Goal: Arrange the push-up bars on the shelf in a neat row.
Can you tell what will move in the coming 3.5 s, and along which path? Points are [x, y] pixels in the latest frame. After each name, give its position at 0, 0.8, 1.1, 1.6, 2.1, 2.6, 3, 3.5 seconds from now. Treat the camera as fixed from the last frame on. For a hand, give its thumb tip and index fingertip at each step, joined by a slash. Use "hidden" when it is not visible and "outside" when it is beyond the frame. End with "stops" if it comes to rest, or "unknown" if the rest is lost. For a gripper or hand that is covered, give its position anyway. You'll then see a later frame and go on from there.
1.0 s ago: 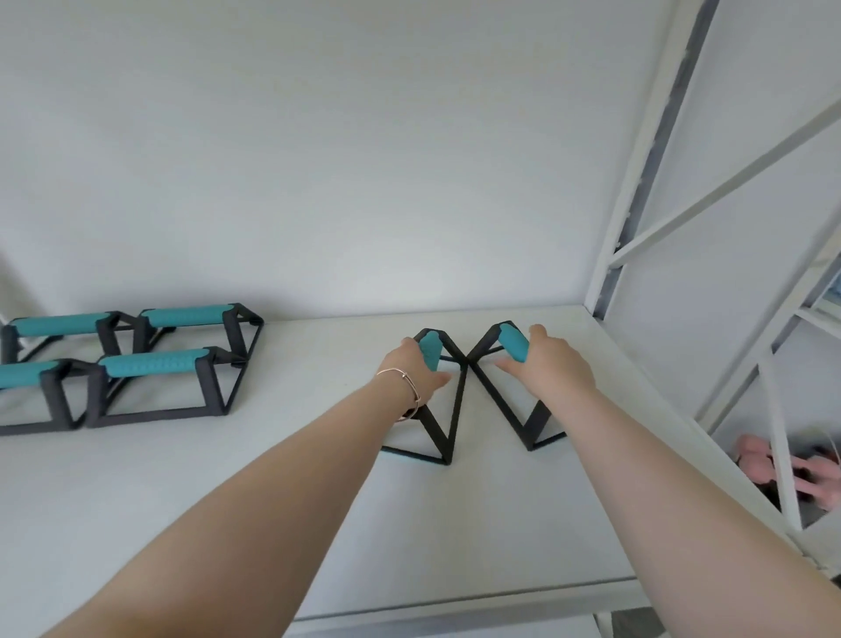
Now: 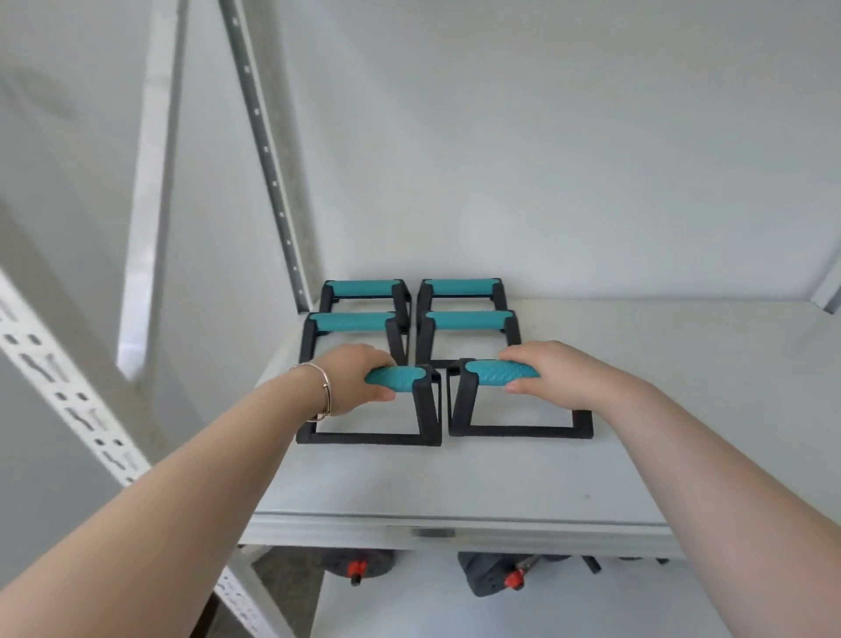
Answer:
black push-up bar with teal grip: [372, 399] [339, 396] stops
black push-up bar with teal grip: [519, 395] [475, 397] stops
left hand: [394, 390]/[393, 374] [367, 376]/[369, 356] [373, 371]/[373, 357] stops
right hand: [505, 382]/[495, 357] [442, 385]/[444, 359] [439, 379]/[441, 365] [436, 375]/[441, 359] [441, 373]/[440, 356] [442, 374]/[440, 357] [443, 374]/[442, 358] [442, 376]/[449, 346]

